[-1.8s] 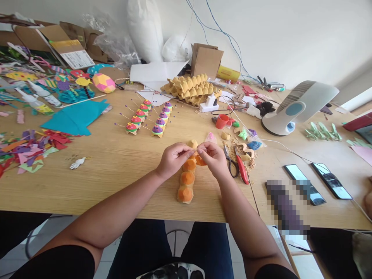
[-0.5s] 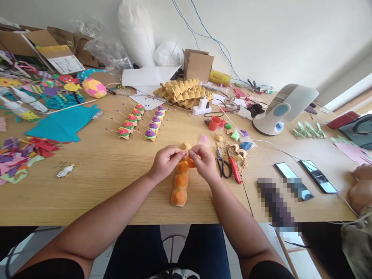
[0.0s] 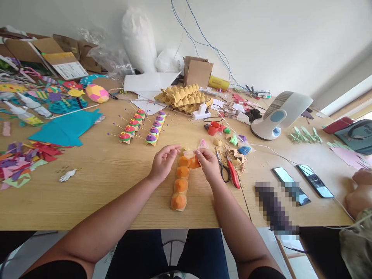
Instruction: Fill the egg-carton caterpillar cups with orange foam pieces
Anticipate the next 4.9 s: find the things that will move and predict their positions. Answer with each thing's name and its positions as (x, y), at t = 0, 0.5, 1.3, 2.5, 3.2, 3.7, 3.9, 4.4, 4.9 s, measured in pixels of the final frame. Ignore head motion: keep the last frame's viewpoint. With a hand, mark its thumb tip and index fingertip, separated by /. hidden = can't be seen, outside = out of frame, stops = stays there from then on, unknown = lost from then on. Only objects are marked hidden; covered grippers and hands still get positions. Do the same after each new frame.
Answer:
small plastic bag of orange foam clay: (194, 162) (184, 127) stops
small piece of orange foam clay: hidden (166, 171) (166, 171) (178, 147) (182, 152) (190, 148) (193, 146) (199, 148) (198, 145)
left hand: (176, 150)/(180, 147) (170, 145)/(171, 143) (175, 145)/(177, 141) (180, 151)/(180, 148) (185, 158)/(187, 151) (182, 156)/(185, 147) (179, 152)/(179, 140) (176, 151)/(179, 145) (179, 152)/(183, 149)
right hand: (195, 150)/(194, 155) (216, 143)/(213, 142) (202, 150)/(200, 143) (196, 153)/(190, 150) (186, 159)/(184, 154) (180, 151)/(179, 149) (190, 147)/(191, 146) (194, 147)/(194, 146) (195, 146)/(195, 142)

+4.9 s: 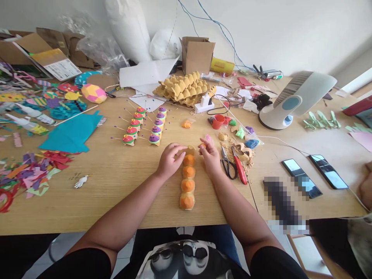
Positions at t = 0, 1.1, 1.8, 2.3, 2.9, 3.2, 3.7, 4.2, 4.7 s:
egg-carton caterpillar strip with orange tops: (188, 177) (196, 179) (193, 181) stops
small piece of orange foam clay: (203, 146) (193, 149) (191, 152) (199, 146) (198, 146) (194, 149) (192, 149) (192, 151) (188, 149)
right hand: (199, 145)/(199, 140) (191, 151)/(192, 147) (188, 153)/(189, 150) (196, 147)/(198, 143) (196, 147)/(197, 145) (190, 150)/(191, 150) (190, 150)/(188, 146) (189, 150)/(192, 144) (189, 151)/(189, 144)

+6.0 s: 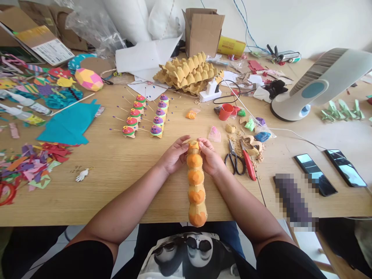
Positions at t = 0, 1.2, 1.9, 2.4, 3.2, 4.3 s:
egg-carton caterpillar strip with orange tops: (196, 181) (189, 181) (190, 179) (190, 182) (190, 185) (184, 181)
small piece of orange foam clay: (194, 145) (194, 144) (197, 147) (198, 152) (194, 153) (188, 149)
right hand: (198, 142)/(199, 140) (195, 148)/(191, 136) (192, 148)/(194, 141) (198, 144)/(198, 144) (197, 148)/(197, 142) (196, 144)/(194, 139)

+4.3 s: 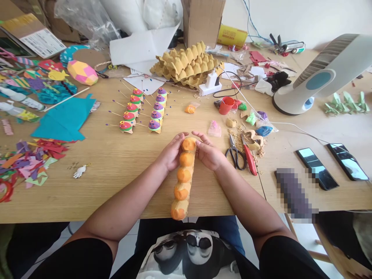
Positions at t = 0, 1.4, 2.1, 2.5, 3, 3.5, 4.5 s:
egg-carton caterpillar strip with orange tops: (184, 177) (195, 176) (198, 178) (193, 176) (195, 175) (195, 177) (191, 182)
small piece of orange foam clay: (188, 144) (194, 142) (195, 141) (194, 141) (193, 144) (193, 145) (190, 150)
left hand: (186, 134)/(187, 135) (194, 145)/(193, 136) (192, 143)/(193, 134) (191, 143)/(192, 135) (191, 140)/(191, 137) (189, 138)/(192, 135) (189, 138)/(192, 135)
right hand: (196, 139)/(194, 133) (194, 146)/(194, 137) (197, 144)/(196, 136) (196, 145)/(195, 135) (197, 140)/(195, 136) (198, 139)/(195, 136) (192, 143)/(192, 141)

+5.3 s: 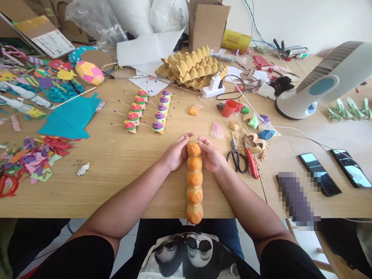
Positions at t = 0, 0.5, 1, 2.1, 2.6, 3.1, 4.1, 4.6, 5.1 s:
egg-carton caterpillar strip with orange tops: (195, 181) (194, 175) (194, 171) (194, 171) (194, 169) (193, 169) (193, 170) (193, 173) (198, 174)
small piece of orange foam clay: (194, 148) (198, 141) (196, 139) (195, 138) (194, 137) (193, 137) (193, 137) (196, 141) (196, 142)
left hand: (190, 136)/(193, 134) (194, 142)/(193, 147) (192, 140)/(195, 144) (193, 143)/(195, 142) (194, 144)/(190, 140) (194, 143)/(191, 139) (190, 139)/(189, 143) (192, 142)/(191, 147) (194, 146)/(192, 149)
right hand: (197, 142)/(200, 139) (204, 136)/(201, 137) (201, 139)/(197, 142) (199, 142)/(199, 144) (199, 138)/(194, 144) (198, 139)/(192, 143) (196, 144)/(196, 140) (195, 147)/(194, 134) (198, 149)/(195, 135)

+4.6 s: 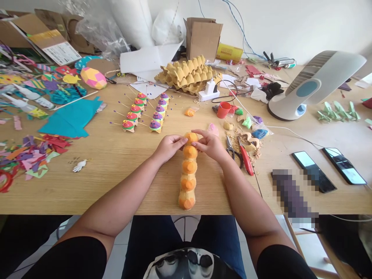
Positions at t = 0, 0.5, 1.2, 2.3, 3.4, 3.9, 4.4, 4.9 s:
egg-carton caterpillar strip with orange tops: (189, 169) (194, 170) (195, 173) (193, 178) (189, 178) stops
small piece of orange foam clay: (191, 138) (192, 139) (192, 140) (193, 144) (189, 146) stops
right hand: (191, 143)/(190, 132) (193, 144)/(190, 133) (198, 135)/(195, 129) (198, 137)/(196, 132) (193, 140)/(194, 134) stops

